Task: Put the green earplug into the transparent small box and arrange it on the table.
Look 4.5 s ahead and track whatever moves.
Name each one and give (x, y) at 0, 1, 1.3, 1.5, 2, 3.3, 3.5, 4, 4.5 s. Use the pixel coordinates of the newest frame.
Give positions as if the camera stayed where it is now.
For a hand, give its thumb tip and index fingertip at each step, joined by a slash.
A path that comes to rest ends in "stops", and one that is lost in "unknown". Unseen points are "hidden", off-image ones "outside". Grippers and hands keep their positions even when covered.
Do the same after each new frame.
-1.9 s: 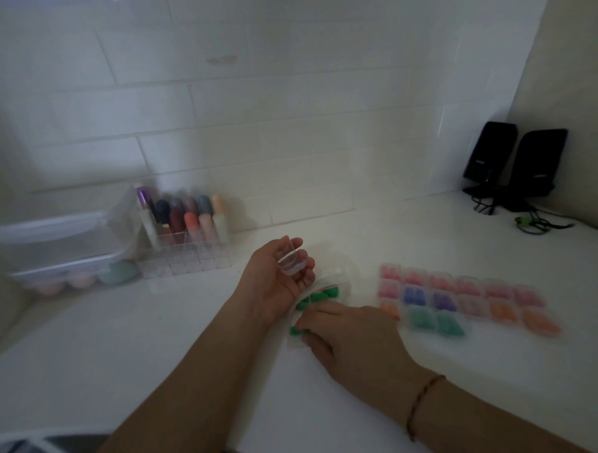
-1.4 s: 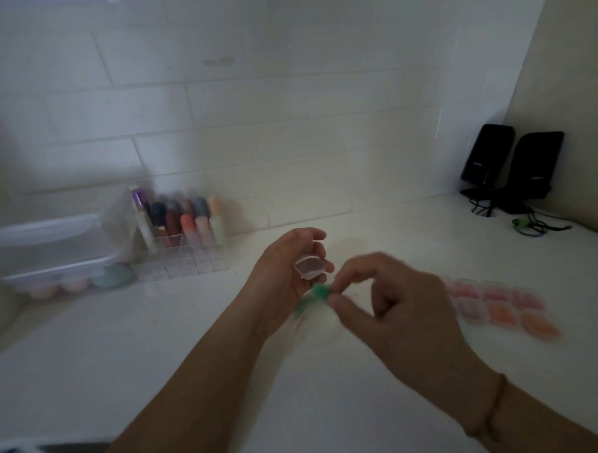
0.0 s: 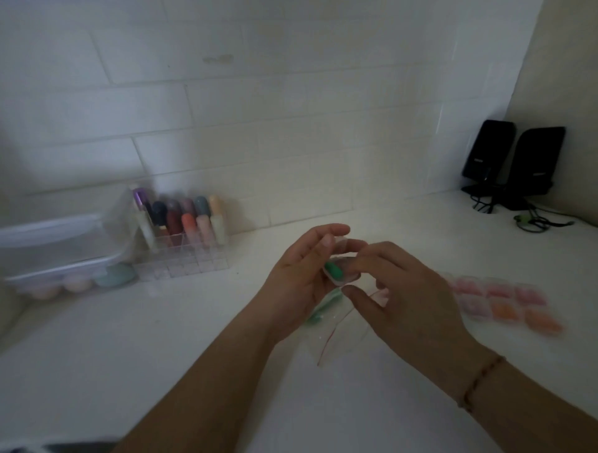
clear zip bag with red seal: (332, 327) (332, 327) (332, 327) (332, 327) (311, 300) (332, 318) stops
small transparent hinged box: (340, 268) (320, 260) (307, 255) (305, 257) (299, 259) (338, 263) (338, 264) (346, 271) (354, 278)
green foam earplug: (335, 271) (318, 271) (305, 263) (303, 266) (298, 267) (332, 272) (333, 273) (341, 281) (349, 278)
green foam earplug: hidden hidden hidden hidden hidden (371, 259) (361, 257) (351, 278) (354, 279)
left hand: (331, 235)/(350, 233) (317, 256)/(328, 243) (307, 248)/(314, 241) (305, 248)/(311, 243) (299, 251)/(305, 246) (327, 251)/(342, 250) (329, 252)/(345, 249) (338, 258)/(355, 255) (355, 291)/(360, 245)
right hand: (347, 283)/(344, 269) (364, 294)/(357, 298) (338, 349)/(321, 329) (327, 344)/(316, 328) (312, 339)/(311, 331) (371, 273)/(363, 253) (366, 266)/(361, 251) (358, 282)/(351, 273) (357, 269)/(358, 260)

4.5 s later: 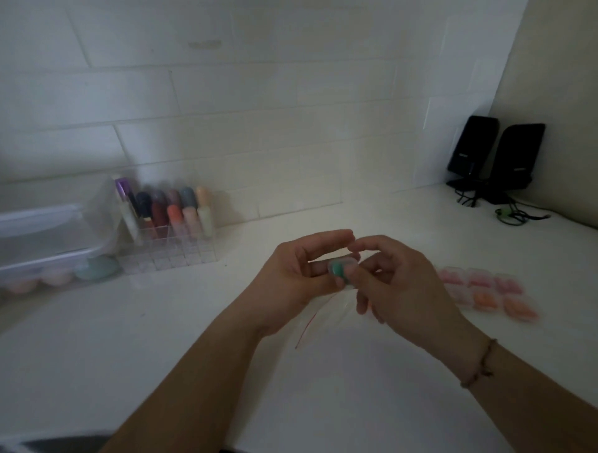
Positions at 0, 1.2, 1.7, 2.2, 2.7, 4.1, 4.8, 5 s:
clear zip bag with red seal: (320, 322) (320, 322) (320, 322) (320, 322) (320, 322) (320, 322) (320, 322) (311, 294)
small transparent hinged box: (342, 269) hidden hidden hidden hidden hidden (470, 322) (470, 322)
small transparent hinged box: hidden hidden hidden outside (419, 245) (388, 280) (287, 247) (284, 250)
green foam earplug: (336, 269) hidden hidden hidden hidden hidden (463, 322) (463, 322)
green foam earplug: (342, 270) hidden hidden hidden hidden hidden (476, 323) (476, 323)
left hand: (343, 282)/(348, 237) (508, 306)/(512, 293) outside outside (419, 240)/(424, 230) (419, 303)/(401, 268) (289, 242)/(294, 238) (289, 248)/(294, 240)
right hand: (345, 260)/(346, 251) (550, 279)/(556, 295) outside outside (444, 242)/(434, 223) (398, 273)/(397, 272) (328, 341)/(312, 313) (314, 323)/(305, 303)

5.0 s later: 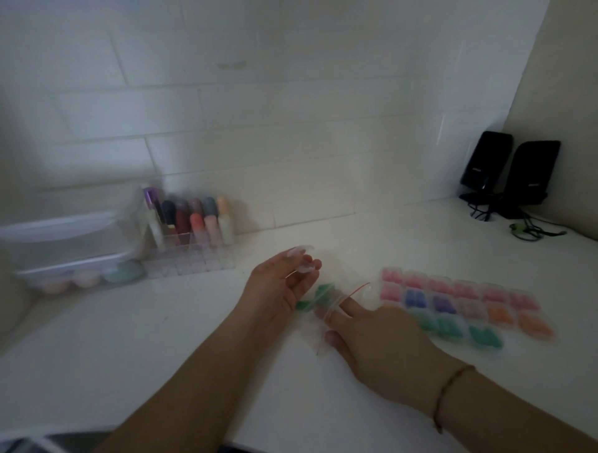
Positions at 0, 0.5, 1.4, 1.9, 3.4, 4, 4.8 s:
clear zip bag with red seal: (329, 304) (329, 301) (346, 322) stops
small transparent hinged box: (303, 261) (300, 258) (352, 284) (345, 281) (320, 274) (344, 293) (350, 284)
green foam earplug: hidden hidden (355, 279) hidden (325, 273) (335, 276) (352, 281)
green foam earplug: hidden hidden hidden hidden (352, 293) (339, 295) (342, 284)
left hand: (307, 258)/(313, 251) (303, 250)/(308, 249) (344, 288)/(369, 274) (336, 283)/(355, 255) (309, 275)/(327, 256) (339, 296)/(360, 276) (354, 297)/(342, 227)
right hand: (332, 332)/(322, 312) (336, 319)/(333, 310) (348, 284)/(344, 270) (337, 292)/(333, 289) (354, 308)/(359, 302) (348, 300)/(340, 302) (349, 292)/(355, 281)

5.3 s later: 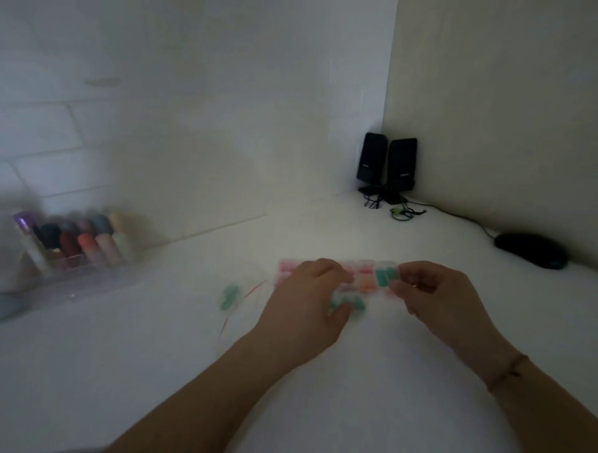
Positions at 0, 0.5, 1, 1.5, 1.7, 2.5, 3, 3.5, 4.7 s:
small transparent hinged box: (387, 276) (376, 301) stops
small transparent hinged box: hidden hidden hidden (469, 286) (470, 283) (474, 281) (472, 288) (492, 318) (197, 258)
green foam earplug: (392, 274) (385, 302) hidden hidden hidden hidden hidden hidden (368, 300)
green foam earplug: (381, 277) (371, 302) stops
left hand: (348, 303)/(351, 282) (367, 310)/(366, 297) (455, 302)/(459, 269) (463, 277)/(478, 286) (463, 277)/(486, 292) (456, 268)/(489, 282) (464, 276)/(479, 290) (494, 325)/(513, 320) (184, 241)/(210, 244)
right hand: (390, 280)/(391, 270) (385, 288)/(394, 294) (472, 313)/(465, 294) (479, 289)/(467, 270) (487, 288)/(478, 277) (493, 283)/(486, 273) (487, 293)/(478, 292) (509, 281)/(489, 278) (247, 329)/(232, 311)

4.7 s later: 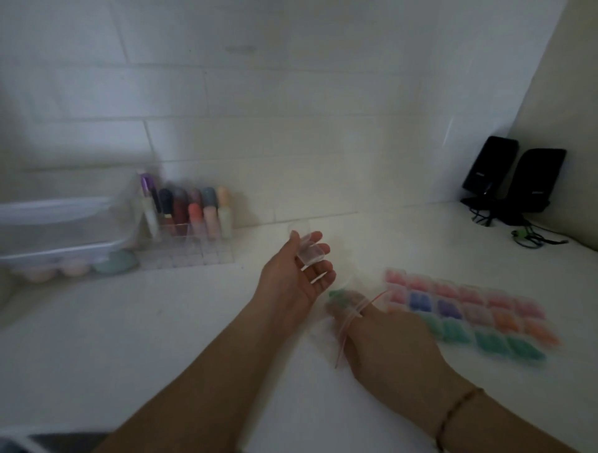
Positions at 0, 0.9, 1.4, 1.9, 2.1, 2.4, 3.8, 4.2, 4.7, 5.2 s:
clear zip bag with red seal: (346, 313) (353, 322) (353, 322) (353, 322) (353, 322) (342, 317) (342, 317) (356, 346) stops
small transparent hinged box: (309, 250) (331, 251) (358, 256) (295, 249) (289, 256) (292, 261) (298, 262) (301, 249) (366, 280) (373, 285)
green foam earplug: hidden (372, 289) (360, 267) (293, 253) (288, 262) (291, 266) (299, 264) (298, 255) (360, 287) (369, 287)
green foam earplug: hidden (341, 299) (341, 299) (341, 299) (341, 299) (341, 299) (334, 304) (385, 302) (386, 282) (383, 286)
left hand: (298, 230)/(325, 237) (322, 226)/(352, 240) (349, 241)/(387, 255) (285, 225)/(314, 234) (279, 236)/(306, 244) (283, 240)/(309, 250) (289, 240)/(315, 251) (290, 227)/(324, 234) (359, 249)/(400, 271) (382, 303)/(377, 242)
right hand: (353, 341)/(339, 317) (373, 301)/(379, 296) (357, 274)/(360, 272) (390, 349)/(375, 344) (359, 368)/(329, 315) (331, 336)/(329, 311) (339, 325)/(334, 323) (390, 299)/(378, 303) (392, 285)/(383, 285) (409, 261)/(391, 272)

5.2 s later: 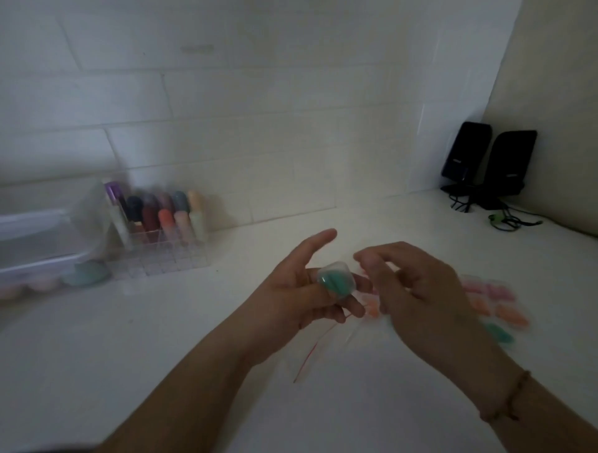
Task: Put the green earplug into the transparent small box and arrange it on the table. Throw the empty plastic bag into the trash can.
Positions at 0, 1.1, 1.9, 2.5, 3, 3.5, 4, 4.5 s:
clear zip bag with red seal: (320, 347) (320, 347) (317, 322) (387, 279) (364, 252) (366, 269) (388, 332) (413, 258)
small transparent hinged box: (336, 280) (531, 341) (541, 342) (541, 342) (541, 342) (541, 342) (541, 342) hidden
green foam earplug: (332, 282) (533, 344) (537, 341) (537, 341) (537, 341) (537, 341) (537, 341) hidden
green foam earplug: (341, 281) hidden (546, 344) (546, 344) (546, 344) (546, 344) (546, 344) hidden
left hand: (343, 297)/(341, 237) (511, 336)/(506, 324) (306, 259)/(299, 273) (305, 223)/(305, 246) (283, 212)/(285, 250) (297, 196)/(296, 197) (416, 254)/(407, 269) (359, 197)/(357, 200)
right hand: (364, 254)/(351, 266) (541, 320)/(565, 339) (354, 307)/(357, 302) (444, 242)/(456, 229) (406, 270)/(404, 275) (398, 287)/(396, 282) (407, 271)/(401, 283) (444, 256)/(451, 225)

